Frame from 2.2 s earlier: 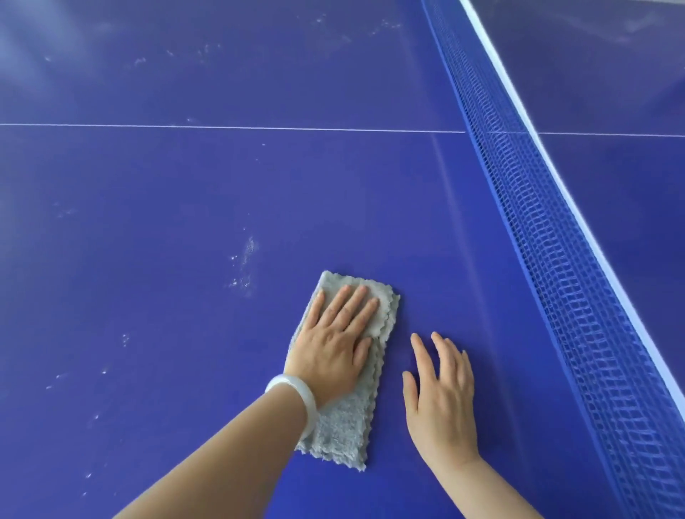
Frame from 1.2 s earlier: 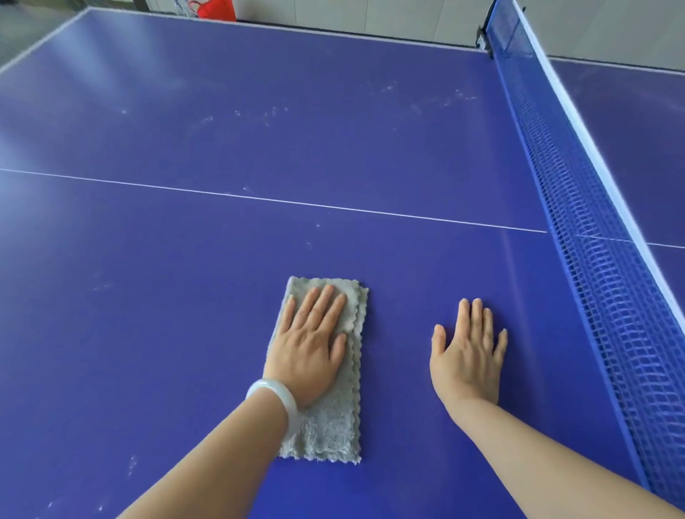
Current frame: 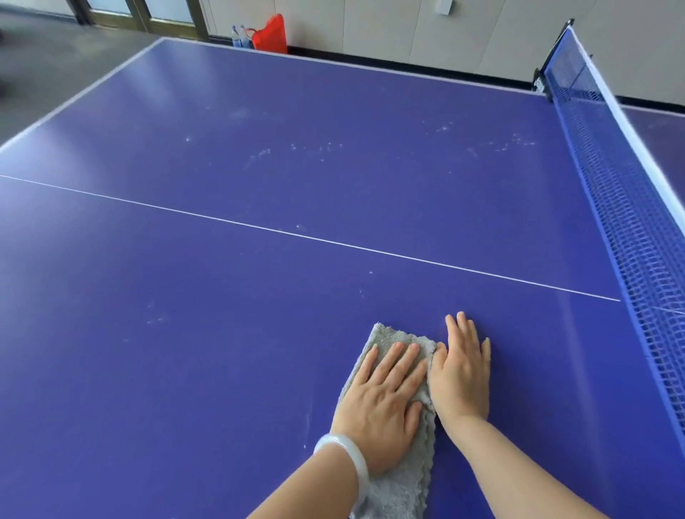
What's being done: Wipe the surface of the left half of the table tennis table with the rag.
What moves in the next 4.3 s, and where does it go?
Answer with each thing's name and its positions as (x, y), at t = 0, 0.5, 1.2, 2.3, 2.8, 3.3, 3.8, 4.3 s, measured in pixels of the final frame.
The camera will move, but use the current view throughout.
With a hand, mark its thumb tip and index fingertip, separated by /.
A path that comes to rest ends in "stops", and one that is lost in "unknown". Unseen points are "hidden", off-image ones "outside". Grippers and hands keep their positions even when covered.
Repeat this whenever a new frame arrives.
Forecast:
gray rag with scalloped edges: (389, 426) (392, 336) (361, 397) (339, 495) outside outside outside outside
left hand: (416, 403)/(421, 361) (415, 315)/(418, 283) (383, 382)/(386, 341) (366, 481)/(372, 425) outside outside outside outside
right hand: (443, 343)/(452, 314) (438, 337)/(450, 313) (434, 339)/(452, 314) outside/(444, 470) outside/(446, 468) outside/(444, 469) outside/(444, 469) outside

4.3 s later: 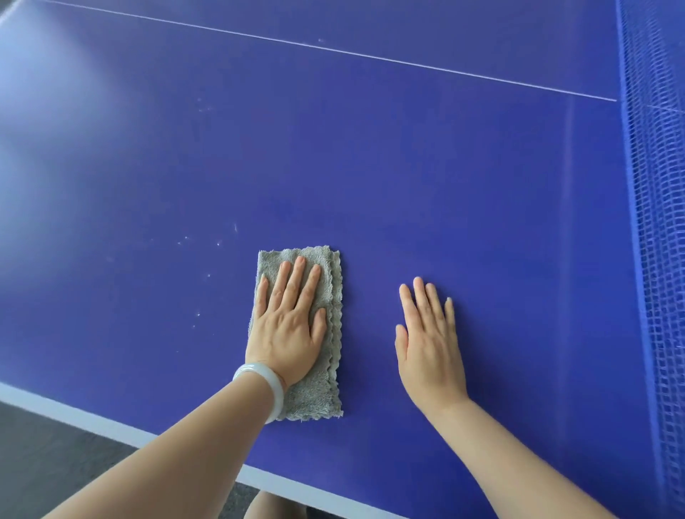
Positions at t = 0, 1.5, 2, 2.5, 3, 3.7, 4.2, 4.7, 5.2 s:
gray rag with scalloped edges: (298, 331) (230, 399) (223, 395) (205, 352) (151, 322) (195, 286) (194, 286) (182, 216) (247, 227)
left hand: (318, 309)/(313, 269) (252, 385)/(263, 341) (242, 387)/(255, 344) (221, 325)/(209, 285) (158, 298)/(152, 260) (212, 269)/(216, 231) (211, 269)/(216, 232) (194, 197)/(196, 167) (263, 214)/(276, 182)
right hand: (405, 326)/(411, 289) (405, 357)/(424, 320) (311, 327)/(336, 297) (312, 326)/(338, 297) (312, 328)/(338, 298) (312, 327)/(337, 304) (306, 210)/(326, 186) stops

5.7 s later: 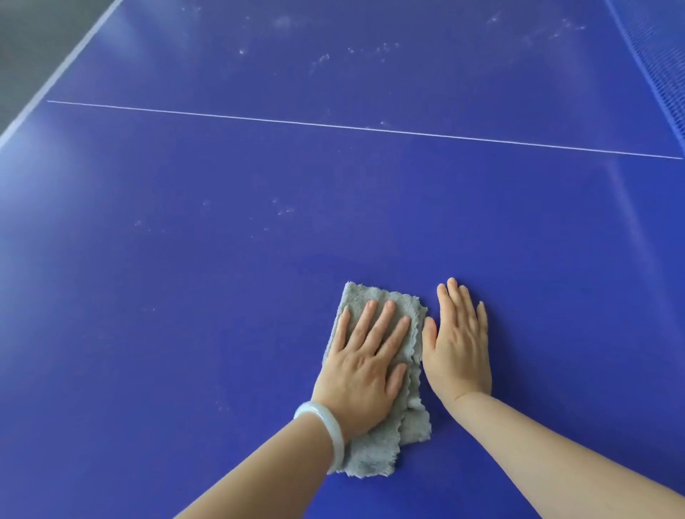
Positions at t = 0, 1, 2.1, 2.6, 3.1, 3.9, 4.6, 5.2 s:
gray rag with scalloped edges: (375, 375) (317, 299) (279, 246) (309, 252) (345, 204) (309, 215) (291, 306) (293, 301)
left hand: (400, 362)/(403, 318) (336, 284)/(340, 246) (290, 220)/(282, 192) (323, 229)/(323, 196) (360, 185)/(374, 162) (322, 193)/(320, 166) (308, 294)/(304, 252) (289, 277)/(284, 243)
right hand: (433, 320)/(445, 289) (411, 229)/(444, 213) (406, 228)/(443, 212) (390, 197)/(405, 177) (381, 189)/(410, 170) (380, 188)/(410, 171) (378, 188)/(410, 172) (296, 274)/(298, 249)

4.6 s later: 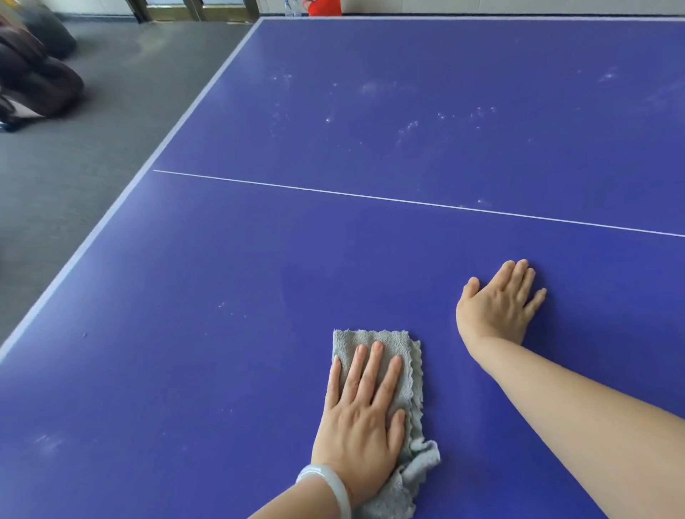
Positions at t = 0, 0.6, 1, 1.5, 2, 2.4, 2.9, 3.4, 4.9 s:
gray rag with scalloped edges: (377, 428) (381, 428) (380, 422) (366, 425) (375, 432) (383, 489) outside outside outside
left hand: (396, 414)/(393, 360) (379, 400)/(374, 354) outside/(161, 467) (161, 518)/(155, 460) (171, 505)/(157, 458) (170, 507)/(158, 458) (170, 506)/(159, 457) (166, 514)/(162, 463) outside
right hand: (477, 282)/(516, 265) (386, 394)/(388, 360) (344, 398)/(362, 354) (331, 409)/(336, 362) (342, 415)/(350, 369) (351, 478)/(345, 421) outside outside outside

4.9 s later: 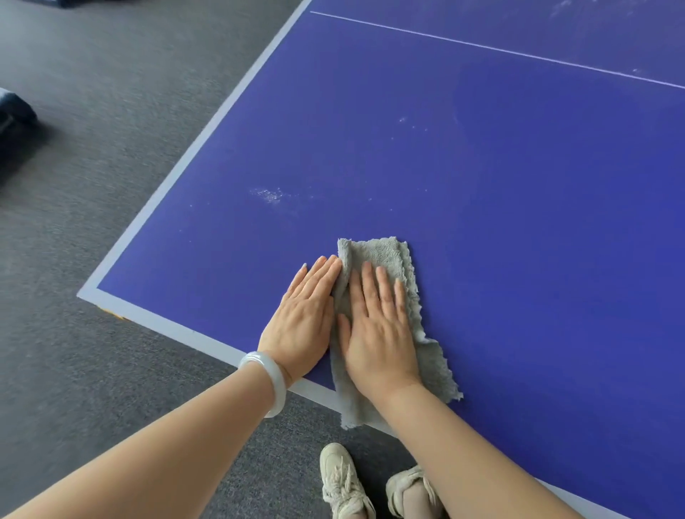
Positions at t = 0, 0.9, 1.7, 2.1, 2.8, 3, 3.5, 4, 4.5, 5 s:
gray rag with scalloped edges: (383, 332) (346, 329) (356, 332) (228, 270) (405, 235) (384, 194) (404, 259) (264, 249) (255, 264) (253, 281)
left hand: (330, 294)/(335, 260) (363, 298)/(337, 261) (382, 314)/(363, 272) (237, 246)/(209, 221) (429, 220)/(434, 188) (401, 180)/(403, 152) (428, 251)/(427, 212) (279, 229)/(265, 197) (277, 253)/(273, 212) (277, 262)/(256, 231)
right hand: (349, 309)/(361, 269) (396, 237)/(404, 206) (388, 239)/(401, 207) (387, 235)/(402, 214) (457, 196)/(461, 180) (456, 198)/(462, 182) (443, 204)/(461, 183) (404, 203)/(427, 178) (297, 202)/(315, 178) (296, 203)/(315, 177)

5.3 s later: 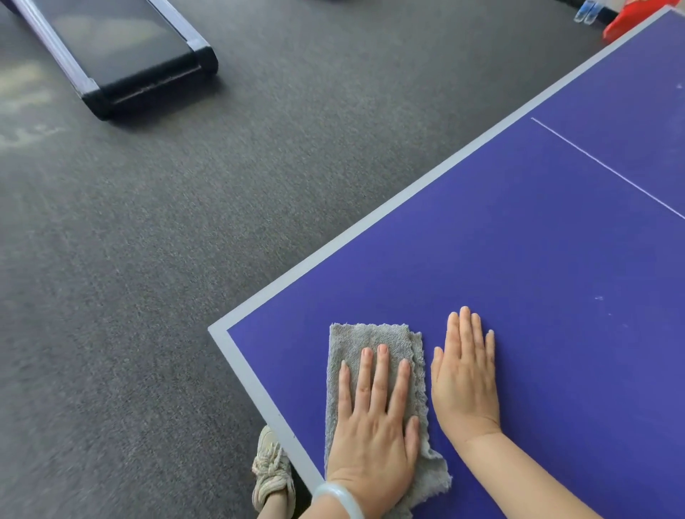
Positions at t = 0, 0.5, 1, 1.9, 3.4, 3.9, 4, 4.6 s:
gray rag with scalloped edges: (380, 423) (294, 348) (276, 353) (418, 392) (473, 206) (488, 267) (440, 295) (468, 266)
left hand: (407, 423)/(395, 367) (305, 325)/(285, 290) (274, 318)/(247, 293) (381, 325)/(397, 292) (388, 233)/(373, 202) (388, 235)/(372, 204) (387, 234)/(371, 205) (429, 204)/(423, 177)
right hand: (438, 344)/(459, 322) (415, 353)/(438, 319) (415, 354)/(437, 318) (414, 377)/(426, 337) (448, 185)/(461, 161) (462, 242)/(484, 225) (415, 274)/(433, 247) (440, 246)/(456, 219)

